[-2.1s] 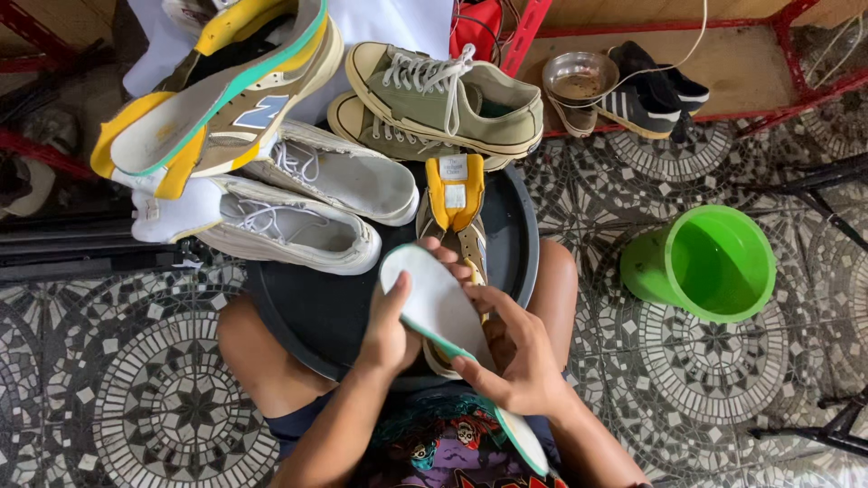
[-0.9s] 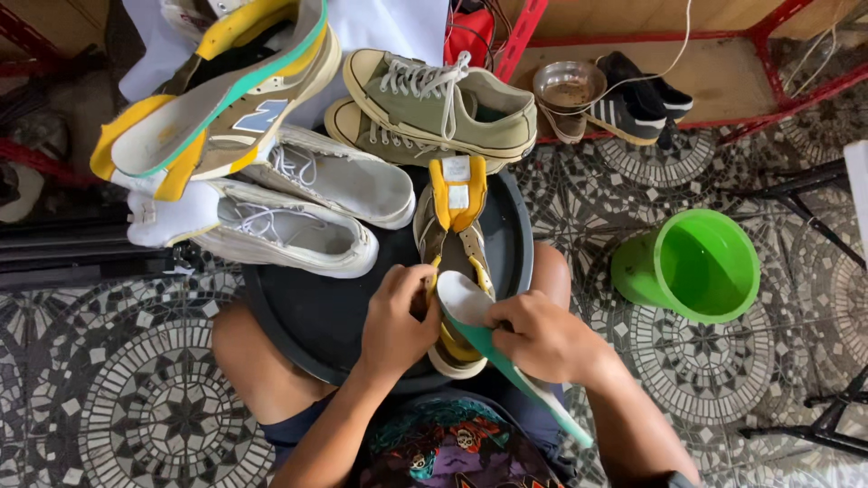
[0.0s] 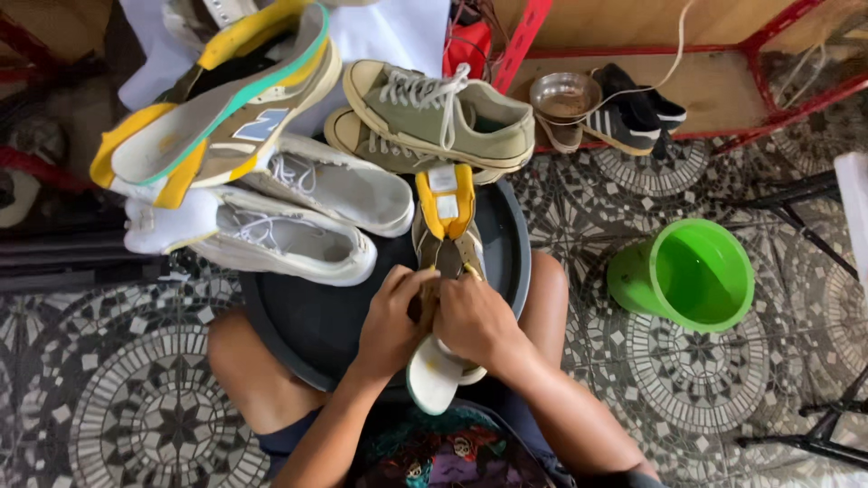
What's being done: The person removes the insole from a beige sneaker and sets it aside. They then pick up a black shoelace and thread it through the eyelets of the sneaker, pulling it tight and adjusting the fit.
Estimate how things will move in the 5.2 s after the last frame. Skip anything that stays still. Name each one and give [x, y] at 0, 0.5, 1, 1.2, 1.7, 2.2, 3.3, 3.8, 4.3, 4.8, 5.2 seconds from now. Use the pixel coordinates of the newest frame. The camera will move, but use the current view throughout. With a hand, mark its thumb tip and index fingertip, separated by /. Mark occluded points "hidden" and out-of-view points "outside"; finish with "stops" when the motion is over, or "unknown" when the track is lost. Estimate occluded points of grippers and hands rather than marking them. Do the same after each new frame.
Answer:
white and teal insole: [435, 366] [455, 352] [455, 350] [452, 323] [455, 306] [455, 295] [453, 277] [455, 272] [451, 270] stops
left hand: [433, 292]/[438, 276] [425, 303]/[429, 287] [431, 294]/[424, 287] [437, 291]/[427, 292] [437, 291]/[431, 294] [436, 290]/[430, 289] [434, 289]/[430, 288] [435, 287]/[432, 287] [426, 287]/[426, 288] [424, 289]/[422, 290] [427, 284]/[422, 280]
right hand: [437, 307]/[456, 316] [457, 279]/[455, 279] [452, 297]/[453, 270] [437, 348]/[440, 308] [450, 353]/[445, 350] [464, 324]/[467, 329] [450, 344]/[452, 342] [461, 346]/[468, 341] [456, 337]/[452, 318] [451, 319]/[465, 320] [455, 318]/[457, 314]

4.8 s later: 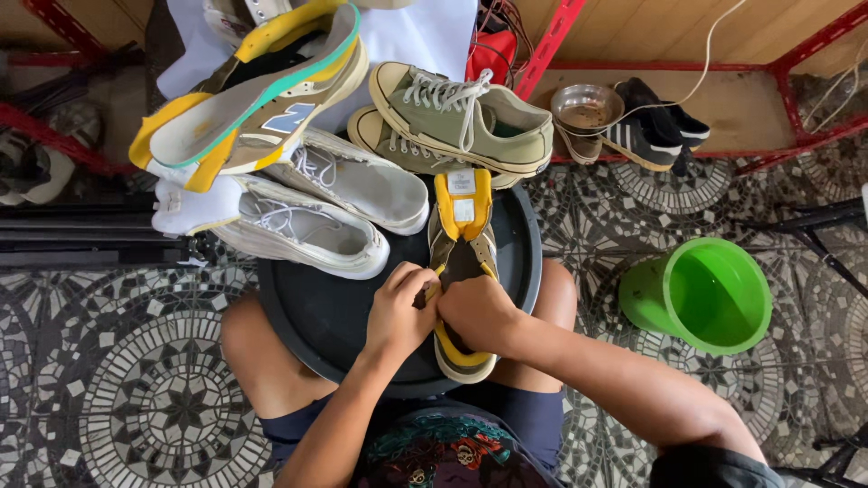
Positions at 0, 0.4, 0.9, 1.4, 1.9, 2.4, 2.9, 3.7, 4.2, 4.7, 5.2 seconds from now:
white and teal insole: [462, 270] [463, 267] [467, 310] hidden hidden hidden hidden hidden hidden hidden hidden
beige sneaker with yellow lining: [464, 272] [463, 272] [462, 273] [462, 278] [464, 281] [464, 279] [465, 281] [466, 271] [469, 244] [443, 261] [417, 262]
left hand: [434, 289]/[432, 289] [438, 283]/[433, 279] [441, 274]/[432, 268] [441, 282]/[436, 265] [427, 277]/[432, 268] [435, 277]/[433, 273] [453, 299]/[452, 268] [450, 285]/[451, 277] [451, 266]/[456, 263] [425, 311]/[423, 315] [390, 295]/[398, 297]
right hand: [459, 321]/[473, 323] [463, 320]/[465, 316] [470, 251]/[487, 225] [433, 251]/[448, 233] [476, 289]/[465, 290] [460, 296]/[455, 277] [492, 301]/[493, 257] [490, 304]/[498, 266] [491, 287]/[500, 252] [479, 303]/[481, 279] [454, 298]/[447, 268]

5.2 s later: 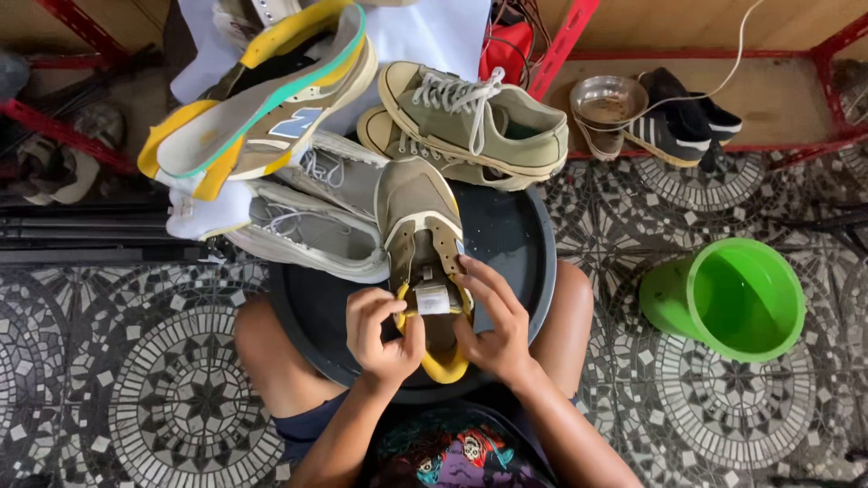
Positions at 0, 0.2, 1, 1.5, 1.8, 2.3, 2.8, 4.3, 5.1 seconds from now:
white and teal insole: [262, 99] [262, 99] [262, 99] [198, 13] [218, 20] [255, 29] [282, 62] [254, 102] [254, 102]
black shoelace: hidden hidden hidden hidden hidden hidden hidden [566, 256] [399, 270]
black shoelace: hidden hidden hidden hidden hidden hidden hidden [341, 105] [278, 180]
left hand: [397, 302]/[405, 305] [411, 307]/[395, 298] [292, 161]/[253, 136] [173, 75]/[183, 83] [198, 82]/[210, 103] [238, 90]/[234, 85] [285, 93]/[258, 55] [275, 40]/[283, 30] outside/[33, 33]
right hand: [463, 306]/[455, 276] [452, 315]/[462, 274] [476, 285]/[475, 265] [322, 84]/[310, 85] [313, 63]/[324, 61] [315, 55]/[318, 47] [316, 27]/[314, 19] unknown

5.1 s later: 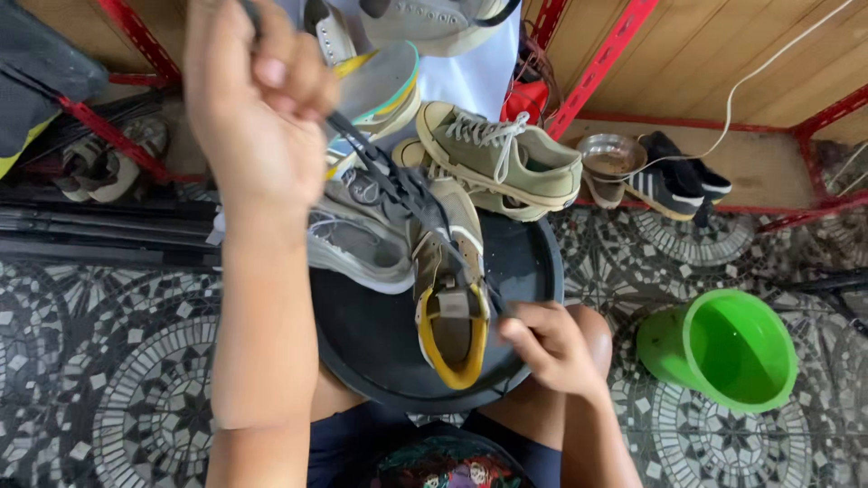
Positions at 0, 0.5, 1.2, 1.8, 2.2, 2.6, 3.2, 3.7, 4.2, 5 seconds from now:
black shoelace: [454, 258] [544, 335] [539, 368] [513, 225] [451, 241] [450, 272] [431, 268] [449, 281] [478, 280] [481, 212]
black shoelace: [380, 169] [309, 132] [365, 165] [363, 140] stops
left hand: [244, 6]/[249, 46] outside/[129, 6] [360, 44]/[361, 50] [468, 301]/[497, 307] [398, 213]/[407, 214] [408, 313]/[412, 244] [463, 322]/[459, 334] [353, 267]/[358, 288] [468, 263]/[467, 288] [481, 110]/[494, 113]
right hand: [506, 327]/[504, 350] [584, 354]/[608, 373] [566, 395]/[601, 406] [650, 153]/[616, 218] [515, 252]/[502, 267] [552, 299]/[542, 311] [476, 320]/[477, 336] [566, 295]/[559, 324] [521, 275]/[513, 307] [488, 292]/[489, 254]

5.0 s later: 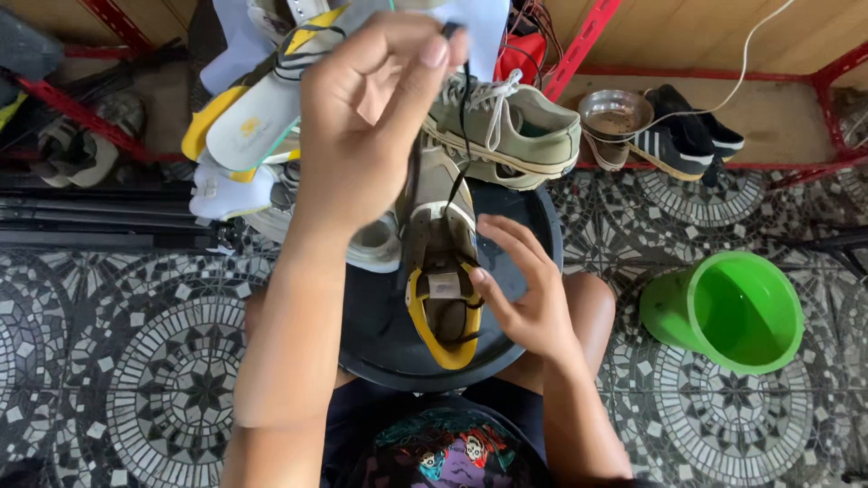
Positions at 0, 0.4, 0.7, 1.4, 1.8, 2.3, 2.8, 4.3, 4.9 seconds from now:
black shoelace: [454, 190] [449, 235] [454, 251] [475, 274] [476, 274] [471, 268] [466, 266] [460, 257] [454, 262]
left hand: [446, 65]/[464, 69] [384, 134]/[381, 132] [376, 171]/[350, 148] [437, 244]/[437, 232] [464, 244]/[462, 227] [444, 235]/[434, 227] [440, 230]/[437, 230] [448, 230]/[445, 226] [439, 229]/[437, 245]
right hand: [476, 271]/[476, 229] [483, 335]/[487, 316] [484, 345]/[482, 344] [560, 223]/[553, 211] [490, 222]/[490, 215] [467, 204]/[464, 208] [463, 204]/[461, 210] [466, 227]/[460, 210] [465, 233]/[473, 207]

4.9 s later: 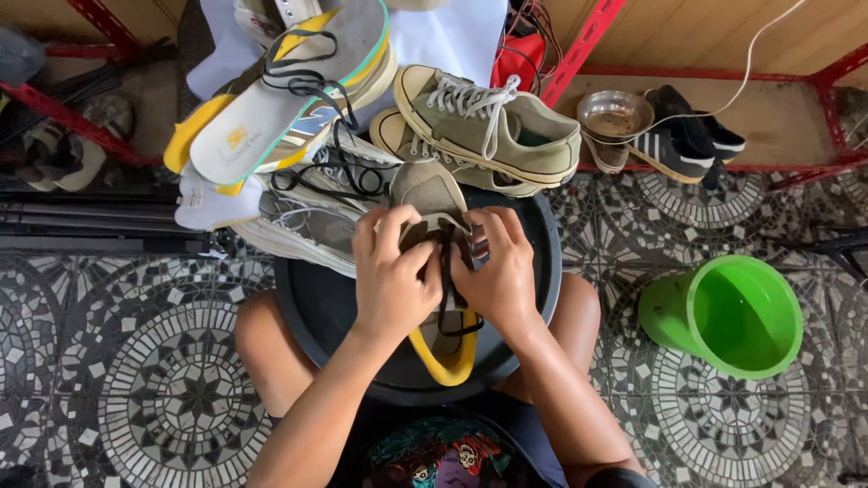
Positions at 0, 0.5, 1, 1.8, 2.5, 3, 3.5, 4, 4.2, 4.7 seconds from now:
black shoelace: [449, 278] [429, 258] [410, 260] [427, 246] [429, 242] [384, 238] [402, 256] [413, 252] [424, 252] [433, 252]
left hand: [433, 244]/[431, 261] [390, 312]/[387, 312] [375, 293]/[363, 304] [402, 246]/[396, 248] [397, 254]/[394, 254] [348, 242]/[352, 250] [382, 260]/[378, 277] [389, 251]/[383, 269] [400, 249]/[396, 261] [390, 299]/[352, 286]
right hand: [460, 246]/[468, 219] [454, 246]/[461, 223] [480, 227]/[473, 251] [476, 206]/[460, 238] [552, 209]/[503, 209] [493, 183]/[509, 206] [408, 364]/[413, 314] [366, 398]/[378, 336] [355, 388]/[383, 338] [558, 238]/[535, 260]

